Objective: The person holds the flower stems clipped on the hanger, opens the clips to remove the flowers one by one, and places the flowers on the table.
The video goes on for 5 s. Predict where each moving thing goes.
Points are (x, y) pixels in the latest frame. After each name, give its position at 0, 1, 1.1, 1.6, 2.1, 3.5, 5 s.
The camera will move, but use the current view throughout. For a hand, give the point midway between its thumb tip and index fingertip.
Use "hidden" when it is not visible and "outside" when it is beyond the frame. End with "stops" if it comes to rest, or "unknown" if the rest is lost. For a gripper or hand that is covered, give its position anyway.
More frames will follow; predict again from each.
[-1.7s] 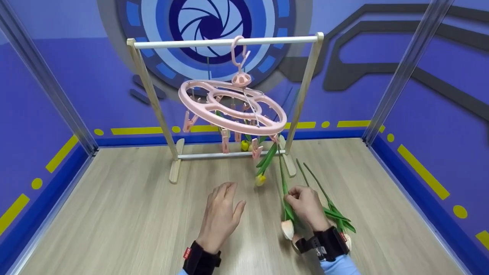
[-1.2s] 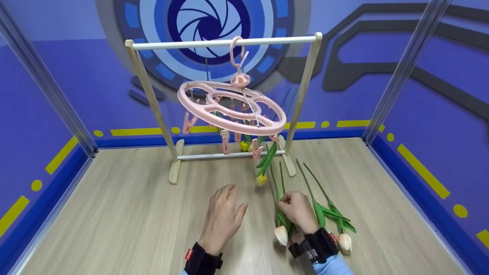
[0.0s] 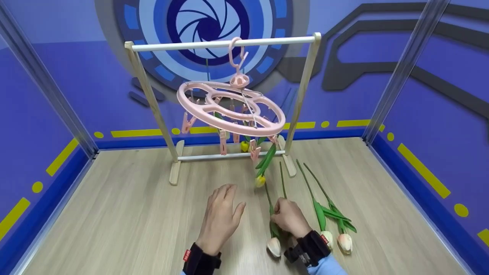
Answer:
yellow tulip: (271, 151) (271, 151) (271, 151) (271, 151) (271, 151) (271, 151) (256, 160)
left hand: (243, 196) (242, 196) (243, 196) (250, 195) (258, 190) (261, 182) (243, 166)
right hand: (278, 218) (279, 215) (279, 214) (282, 207) (284, 196) (276, 146) (255, 161)

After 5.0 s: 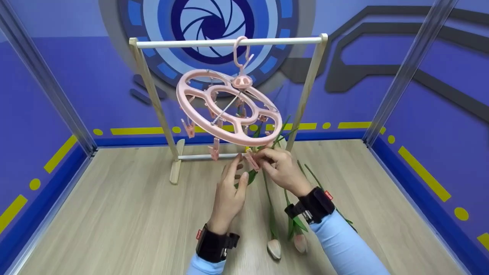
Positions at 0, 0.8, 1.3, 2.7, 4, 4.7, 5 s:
yellow tulip: (260, 160) (256, 164) (253, 171) (253, 174) stops
right hand: (259, 162) (258, 171) (252, 178) (257, 182) stops

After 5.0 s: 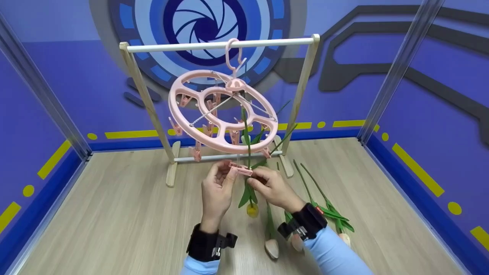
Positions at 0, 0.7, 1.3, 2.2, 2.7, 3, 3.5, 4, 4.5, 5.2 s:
yellow tulip: (250, 176) (250, 176) (250, 176) (252, 176) (253, 176) (254, 177) (260, 179) (265, 183) (269, 186) (275, 187)
right hand: (251, 184) (251, 184) (252, 185) (254, 184) (255, 185) (256, 185) (262, 186) (267, 190) (270, 193) (275, 196)

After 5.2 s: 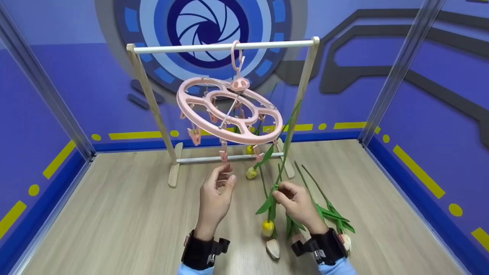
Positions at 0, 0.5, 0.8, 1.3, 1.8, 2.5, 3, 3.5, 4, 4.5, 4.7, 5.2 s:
yellow tulip: (276, 187) (279, 186) (281, 186) (283, 187) (280, 190) (267, 202) (261, 203) (256, 207) (251, 209) stops
left hand: (236, 174) (223, 184) (220, 187) (220, 188) (221, 188) (221, 188) (224, 189) stops
right hand: (276, 196) (279, 194) (282, 193) (284, 193) (280, 195) (269, 205) (262, 207) (259, 212) (258, 215) (258, 217) (259, 219) (254, 220)

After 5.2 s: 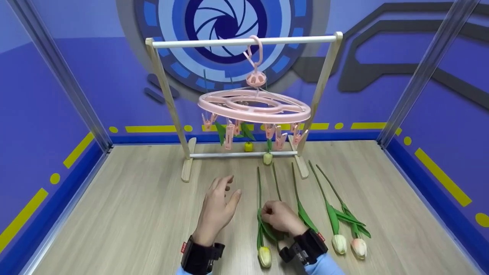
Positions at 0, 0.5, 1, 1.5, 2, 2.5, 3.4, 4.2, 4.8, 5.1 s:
pink round clip hanger: (254, 105) (254, 105) (254, 105) (254, 105) (254, 105) (254, 105) (254, 105) (256, 106) (262, 107) (265, 108)
left hand: (240, 185) (240, 185) (239, 186) (239, 186) (240, 186) (241, 186) (210, 135) (219, 128) (240, 140) (256, 145)
right hand: (266, 219) (261, 220) (261, 221) (267, 217) (274, 210) (285, 199) (280, 164) (266, 152) (271, 134) (276, 124)

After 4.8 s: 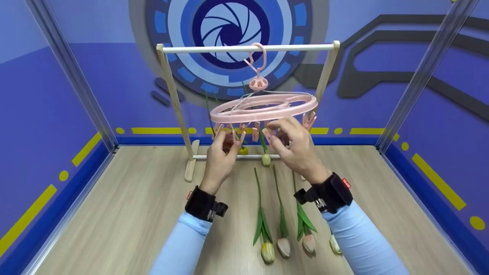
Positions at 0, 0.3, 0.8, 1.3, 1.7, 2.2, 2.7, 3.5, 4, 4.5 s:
white tulip: (215, 136) (215, 136) (215, 136) (239, 147) (238, 150) (237, 158) (233, 162) (227, 162) stops
left hand: (242, 141) (257, 145) (275, 149) (249, 161) (242, 160) (244, 167) (240, 171) stops
right hand: (272, 135) (276, 125) (283, 120) (290, 122) (295, 123) (295, 126) (297, 126) (262, 157) (249, 155) (247, 158)

